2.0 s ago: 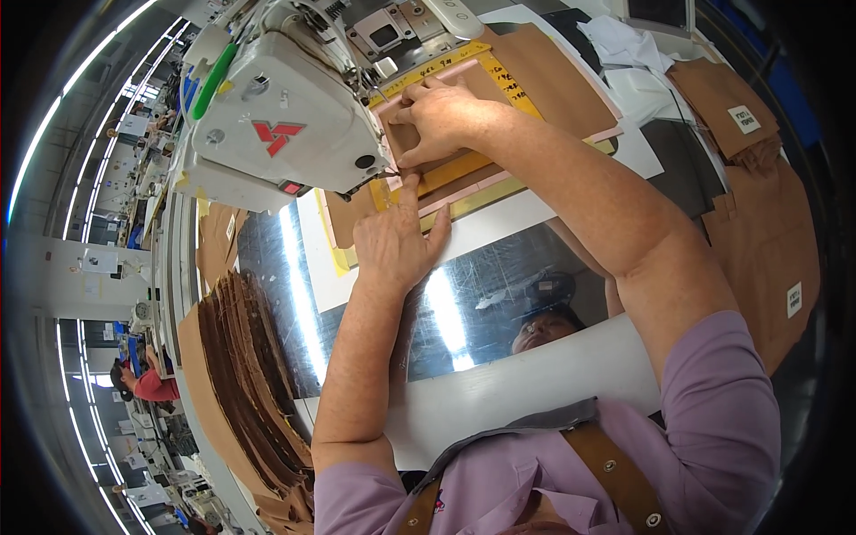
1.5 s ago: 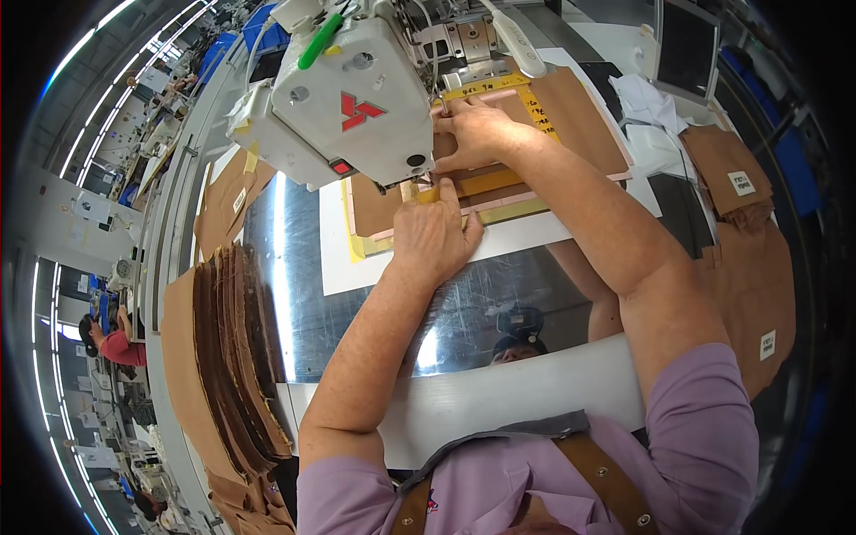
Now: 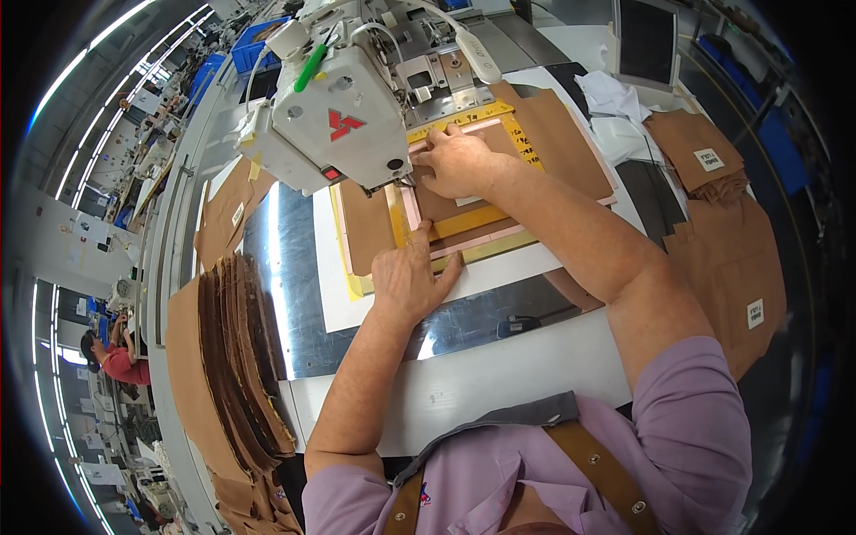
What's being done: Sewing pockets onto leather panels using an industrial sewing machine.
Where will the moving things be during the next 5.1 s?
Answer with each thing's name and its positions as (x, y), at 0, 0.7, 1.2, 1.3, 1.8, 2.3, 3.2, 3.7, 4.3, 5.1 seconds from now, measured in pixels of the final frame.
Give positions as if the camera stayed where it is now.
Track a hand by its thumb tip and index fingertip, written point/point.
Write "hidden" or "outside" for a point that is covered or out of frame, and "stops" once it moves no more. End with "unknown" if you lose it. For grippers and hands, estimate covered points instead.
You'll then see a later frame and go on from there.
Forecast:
brown panel with labelled pocket: (468, 181) (475, 212) (474, 209) (475, 207) (477, 207) (465, 209) (421, 225) (399, 229) (388, 237) (387, 239)
left hand: (455, 255)/(422, 222) (463, 295)/(429, 258) (456, 248)/(442, 236) (456, 239)/(443, 216) (456, 239)/(437, 200) (449, 240)/(424, 205) (422, 233)/(383, 198) (407, 234)/(374, 202) (400, 235)/(395, 200) (420, 222)/(411, 187)
right hand: (427, 179)/(418, 161) (435, 213)/(422, 183) (438, 220)/(433, 184) (440, 223)/(438, 192) (485, 207)/(492, 177) (479, 215)/(481, 175) (441, 226)/(446, 186) (436, 226)/(438, 190) (423, 231)/(424, 202) (438, 263)/(438, 251)

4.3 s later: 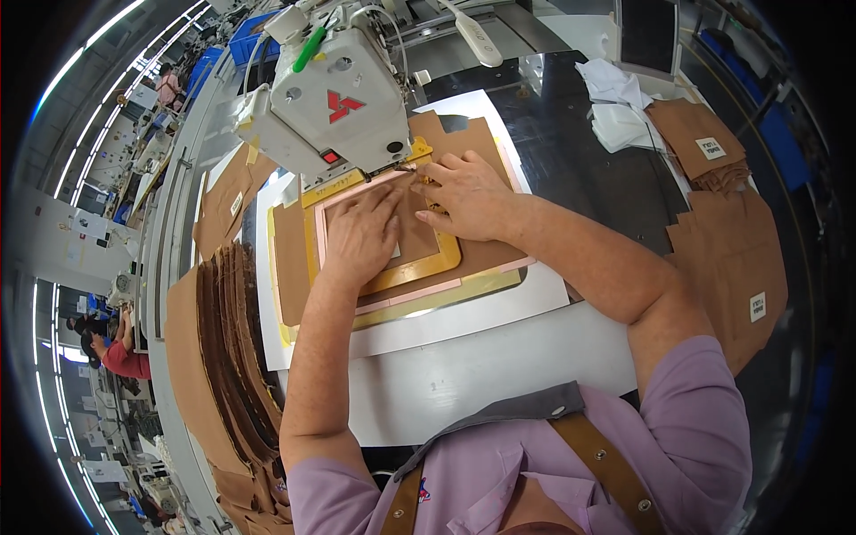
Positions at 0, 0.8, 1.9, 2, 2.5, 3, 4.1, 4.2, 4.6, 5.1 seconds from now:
brown panel with labelled pocket: (388, 223) (386, 225) (387, 218) (387, 214) (374, 191) (369, 180) (371, 176) (373, 173) (404, 148) (437, 133)
left hand: (400, 221)/(395, 186) (419, 209)/(410, 173) (420, 218)/(413, 184) (420, 218)/(415, 185) (429, 233)/(419, 202) (423, 219)/(407, 188) (386, 209)/(373, 199) (376, 205)/(364, 197) (330, 219)/(312, 210) (354, 214)/(320, 196)
right hand: (423, 217)/(424, 188) (438, 249)/(438, 236) (443, 243)/(444, 245) (444, 240)/(441, 242) (436, 224)/(431, 212) (444, 209)/(435, 189) (451, 172)/(456, 147) (455, 166)/(464, 138) (467, 151)/(486, 117) (518, 131)/(524, 108)

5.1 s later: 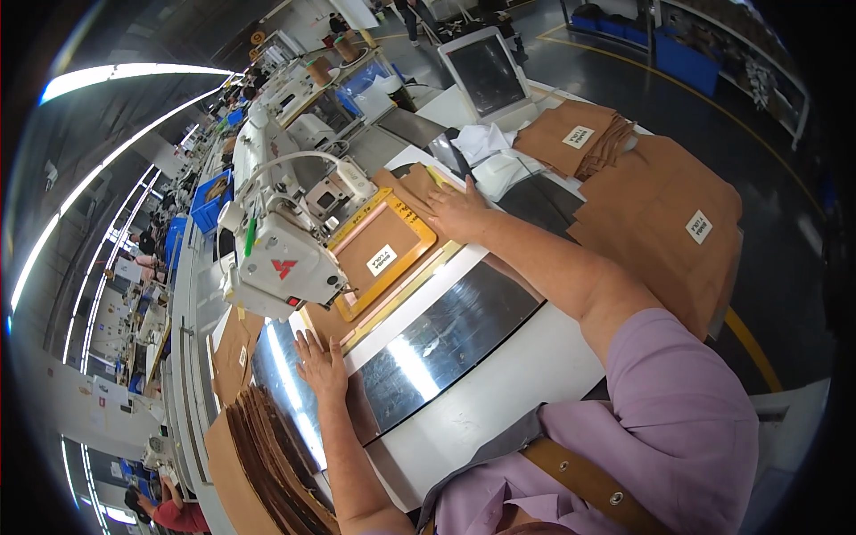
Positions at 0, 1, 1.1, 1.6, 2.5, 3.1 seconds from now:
brown panel with labelled pocket: (374, 251) (412, 283) (425, 288) (427, 295) (660, 220) (660, 220)
left hand: (335, 338)/(305, 332) (388, 383)/(372, 383) (418, 395)/(382, 372) (413, 403)/(409, 375) (582, 364)/(594, 331) (518, 357)/(520, 343)
right hand: (431, 221)/(430, 200) (464, 229)/(479, 224) (475, 232)/(491, 217) (479, 234)/(481, 213) (728, 147)/(735, 129) (609, 211)/(614, 181)

